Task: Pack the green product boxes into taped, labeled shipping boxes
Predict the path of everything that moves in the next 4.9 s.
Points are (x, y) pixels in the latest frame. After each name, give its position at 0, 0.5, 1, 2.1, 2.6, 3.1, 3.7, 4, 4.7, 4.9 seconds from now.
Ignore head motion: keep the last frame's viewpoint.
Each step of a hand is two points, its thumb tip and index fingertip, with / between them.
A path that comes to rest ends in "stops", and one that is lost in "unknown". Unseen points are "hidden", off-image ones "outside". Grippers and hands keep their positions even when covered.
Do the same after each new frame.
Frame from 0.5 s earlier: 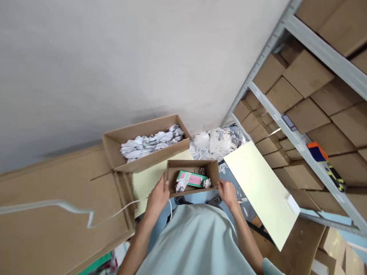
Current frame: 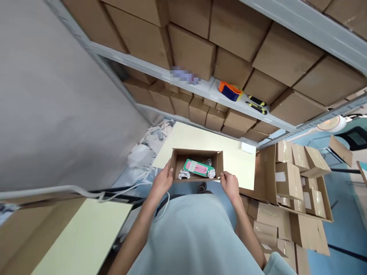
small cardboard shipping box: (197, 166) (215, 149) (205, 148) (206, 145) (211, 147) (210, 147) (196, 136) stops
green and pink product box: (198, 168) (213, 154) (208, 153) hidden hidden hidden hidden hidden hidden hidden
crumpled paper wad: (212, 173) (223, 161) hidden hidden hidden hidden hidden hidden hidden hidden
orange and blue tape dispenser: (231, 91) (231, 91) (231, 91) (231, 91) (231, 91) (231, 91) (226, 88) (227, 91) (208, 129) (205, 128)
left hand: (170, 168)/(171, 159) (193, 146)/(193, 139) (196, 159)/(198, 152) (199, 146)/(199, 144) (197, 147)/(195, 139) (195, 146)/(193, 138) (221, 104)/(223, 106) (217, 107)/(220, 108) (188, 128)/(190, 129) (186, 127)/(188, 130)
right hand: (222, 174)/(220, 180) (231, 164)/(228, 167) (216, 167)/(217, 163) unknown

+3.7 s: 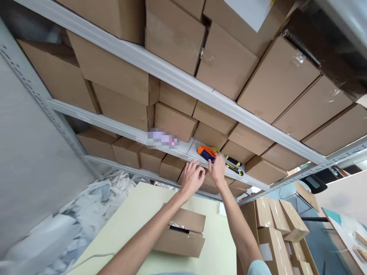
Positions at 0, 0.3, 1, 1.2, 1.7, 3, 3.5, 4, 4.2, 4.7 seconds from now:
orange and blue tape dispenser: (208, 154) (208, 153) (186, 213) (183, 217) (183, 216) (190, 225) (190, 229) (191, 232) (192, 233) (189, 247)
left hand: (202, 172)/(204, 173) (198, 177)/(201, 178) (158, 222)/(161, 221) (156, 227)/(157, 230) (153, 231)/(154, 234) (164, 236)/(162, 242) (162, 243)/(162, 246) (164, 243)/(162, 246) (164, 243)/(163, 245) (162, 241)/(167, 231)
right hand: (210, 160)/(213, 154) (208, 159)/(210, 154) (178, 229)/(183, 220) (171, 239)/(179, 224) (168, 241)/(177, 226) (182, 242)/(181, 244) (182, 246)/(181, 249) (181, 250)/(183, 248) (181, 253)/(184, 245) (176, 272)/(183, 255)

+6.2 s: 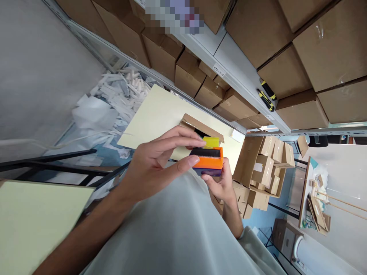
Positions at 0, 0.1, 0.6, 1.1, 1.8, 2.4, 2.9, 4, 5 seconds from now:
orange and blue tape dispenser: (207, 157) (207, 156) (202, 157) (205, 164) (216, 136) (209, 139) (207, 140) (207, 142) (202, 140)
left hand: (200, 157)/(208, 146) (200, 155)/(207, 147) (200, 139)/(193, 136) (159, 121)/(155, 121) (170, 122)/(166, 124) (170, 124)/(167, 124) (174, 125)/(171, 127) (179, 130)/(184, 128) (179, 128)/(178, 129)
right hand: (197, 178)/(208, 164) (197, 178)/(209, 164) (198, 175)/(207, 164) (202, 173)/(210, 169) (213, 138)/(217, 138) (207, 142)/(210, 142) (204, 144)/(208, 142) (202, 146)/(209, 145) (199, 144)/(204, 145)

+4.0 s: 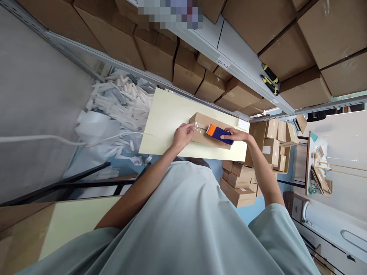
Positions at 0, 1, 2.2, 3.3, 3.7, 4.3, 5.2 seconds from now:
small cardboard shipping box: (209, 131) (209, 131) (213, 133) (221, 134) (221, 134) (215, 133) (212, 126)
orange and blue tape dispenser: (220, 134) (222, 134) hidden (243, 56) (243, 56) (244, 61) (244, 61)
left hand: (193, 128)/(196, 125) (191, 126)/(190, 127) (198, 126)/(193, 120) (247, 79)/(255, 69) (212, 104)/(215, 96) (208, 130)/(195, 117) (199, 133)/(193, 130)

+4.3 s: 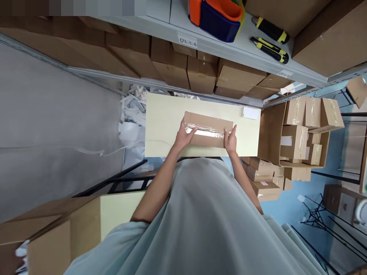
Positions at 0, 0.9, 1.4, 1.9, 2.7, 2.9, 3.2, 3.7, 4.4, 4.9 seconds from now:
small cardboard shipping box: (208, 131) (206, 122) stops
left hand: (199, 128)/(186, 115) (191, 132)/(186, 129) (200, 131)/(200, 129) (214, 136)/(209, 136) (221, 141)/(216, 140) (220, 141)/(214, 141) (218, 143)/(214, 143) (223, 140)/(217, 145) (246, 124)/(243, 130) (247, 124)/(245, 127)
right hand: (226, 129)/(234, 124) (226, 138)/(226, 133) (228, 134)/(226, 129) (221, 140)/(216, 138) (217, 143)/(214, 142) (217, 144)/(215, 144) (215, 146)/(213, 145) (219, 144)/(216, 141) (246, 121)/(244, 118) (238, 119)/(235, 117)

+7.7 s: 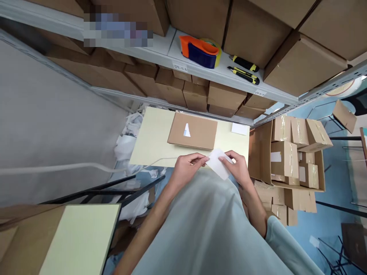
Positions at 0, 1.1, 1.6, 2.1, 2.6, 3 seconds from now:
white adhesive label: (218, 163) (230, 192) (205, 242) outside (206, 182) (218, 143)
white label backing sheet: hidden hidden hidden hidden (179, 189) (157, 151)
left hand: (209, 157)/(207, 162) (212, 194)/(211, 197) (203, 255)/(204, 249) (193, 274)/(198, 270) (163, 198)/(163, 197) (137, 159)/(138, 160)
right hand: (219, 156)/(220, 158) (229, 183)/(230, 183) (210, 244)/(208, 235) (198, 271)/(199, 269) (221, 187)/(221, 190) (237, 142)/(235, 147)

